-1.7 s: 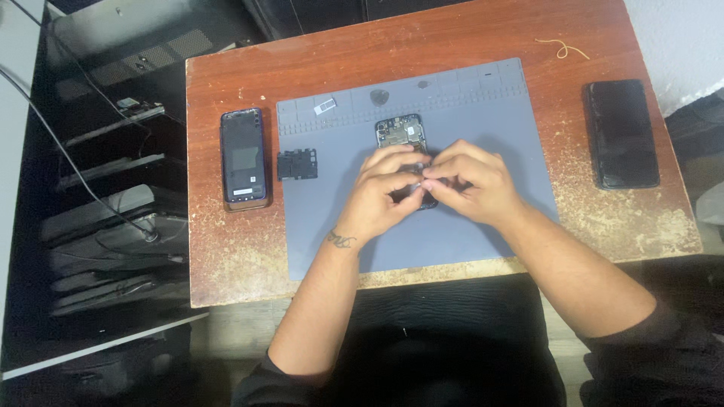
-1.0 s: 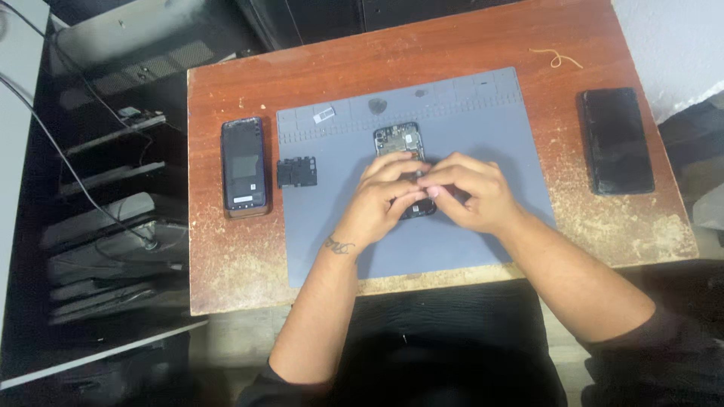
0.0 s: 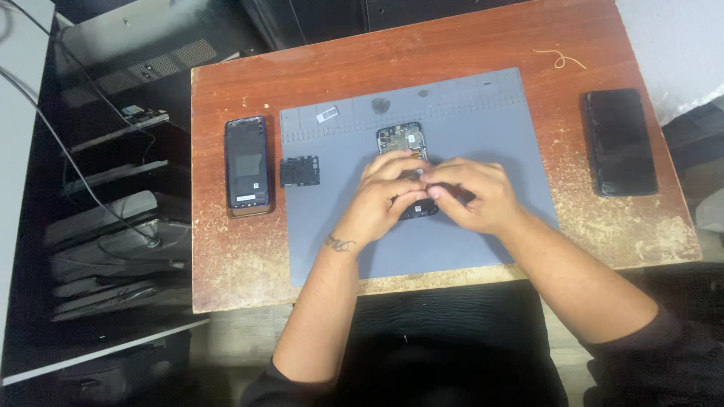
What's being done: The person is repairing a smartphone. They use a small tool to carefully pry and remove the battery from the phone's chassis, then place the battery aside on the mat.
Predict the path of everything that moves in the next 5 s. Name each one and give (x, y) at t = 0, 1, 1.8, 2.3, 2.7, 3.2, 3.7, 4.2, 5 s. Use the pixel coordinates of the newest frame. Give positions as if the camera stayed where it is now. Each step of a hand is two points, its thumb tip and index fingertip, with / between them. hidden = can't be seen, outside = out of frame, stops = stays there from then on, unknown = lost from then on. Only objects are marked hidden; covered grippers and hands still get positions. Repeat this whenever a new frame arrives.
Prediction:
small black-handled screwdriver: (458, 192) (461, 190) (458, 194) (458, 191) (459, 189) (457, 185) (474, 116) (428, 103) (412, 102)
left hand: (428, 195)/(428, 192) (431, 202)/(426, 193) (428, 200)/(423, 191) (427, 198)/(426, 191) (429, 197)/(426, 190) (426, 197)/(424, 191) (341, 142)/(308, 113) (296, 147)/(271, 123) (246, 137)/(225, 123)
right hand: (430, 184)/(423, 181) (426, 188)/(427, 187) (424, 190)/(422, 188) (426, 188)/(426, 184) (425, 188)/(425, 184) (423, 189)/(421, 183) (496, 123)/(501, 120) (450, 100)/(443, 97) (343, 129)/(344, 128)

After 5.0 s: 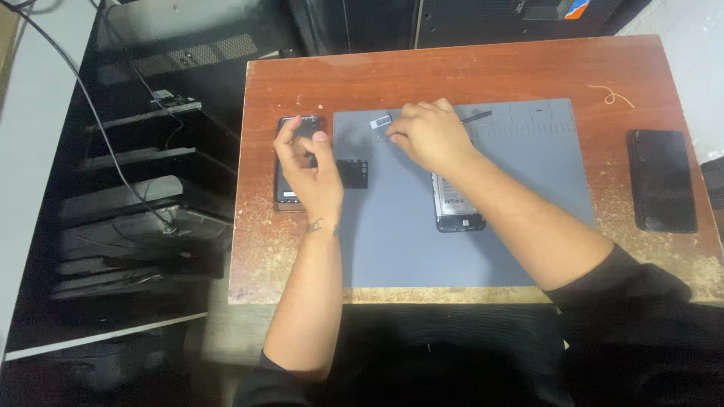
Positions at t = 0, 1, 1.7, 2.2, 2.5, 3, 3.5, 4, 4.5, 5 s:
left hand: (315, 134)/(297, 118) (329, 137)/(316, 121) (426, 183)/(424, 162) (451, 193)/(454, 192) (449, 185)/(451, 183) (452, 189)/(455, 191) (440, 182)/(445, 179) (439, 187)/(442, 185) (439, 189)/(440, 190) (438, 192)/(438, 192)
right hand: (397, 137)/(396, 136) (394, 138)/(393, 129) (464, 168)/(462, 169) (454, 193)/(454, 190) (453, 185)/(452, 178) (461, 186)/(456, 187) (469, 210)/(476, 215) (470, 214)/(471, 212) (475, 211)/(479, 217) (474, 213)/(477, 218)

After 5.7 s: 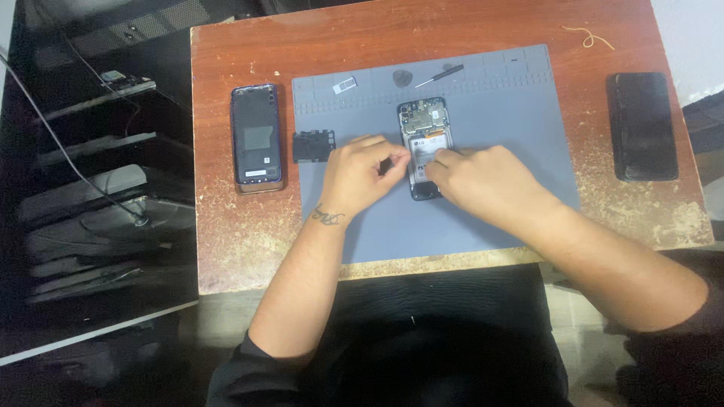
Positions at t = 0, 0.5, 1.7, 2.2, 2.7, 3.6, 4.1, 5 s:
right hand: (443, 177)/(442, 177) (443, 180)/(443, 179) (449, 177)/(443, 178) (446, 178)/(442, 181) (441, 184)/(444, 181) (436, 179)/(439, 179) (442, 191)/(440, 187) (445, 198)/(438, 185)

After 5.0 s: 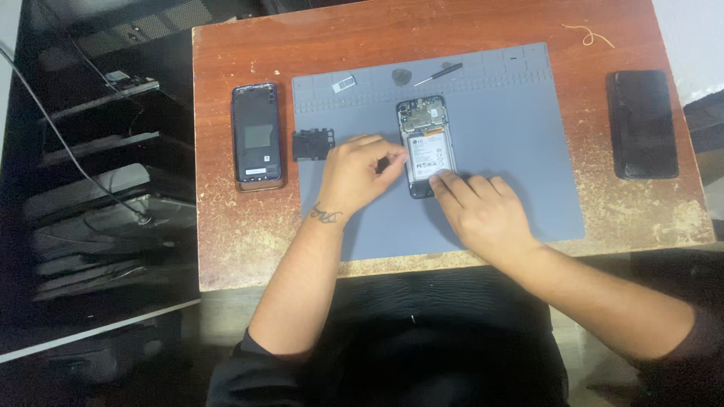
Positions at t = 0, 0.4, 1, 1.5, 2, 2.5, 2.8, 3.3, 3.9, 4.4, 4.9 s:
right hand: (445, 195)/(438, 182) (437, 194)/(438, 180) (445, 180)/(437, 180) (440, 181)/(438, 180) (440, 187)/(437, 181) (440, 181)/(440, 179) (436, 175)/(443, 178) (443, 178)/(458, 174) (439, 180)/(444, 179) (441, 175)/(444, 176) (437, 175)/(452, 171)

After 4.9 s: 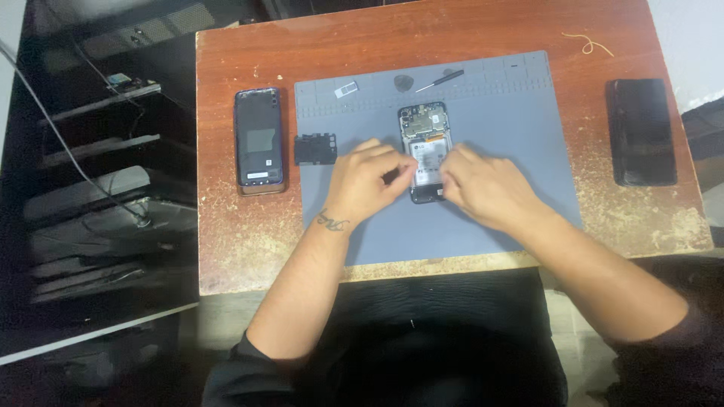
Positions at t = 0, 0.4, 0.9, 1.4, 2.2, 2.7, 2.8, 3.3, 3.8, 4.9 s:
left hand: (413, 167)/(414, 168) (430, 171)/(431, 168) (432, 171)/(432, 171) (433, 176)/(435, 175) (400, 144)/(398, 143) (399, 144)/(397, 143) (399, 143)/(397, 142) (398, 143)/(396, 142) (397, 143)/(396, 143) (427, 177)/(431, 172)
right hand: (439, 181)/(454, 177) (440, 172)/(441, 169) (442, 170)/(441, 166) (443, 174)/(449, 176) (439, 184)/(443, 185) (441, 181)/(441, 183) (441, 184)/(442, 184) (443, 188)/(446, 189) (439, 188)/(442, 190) (436, 179)/(440, 173)

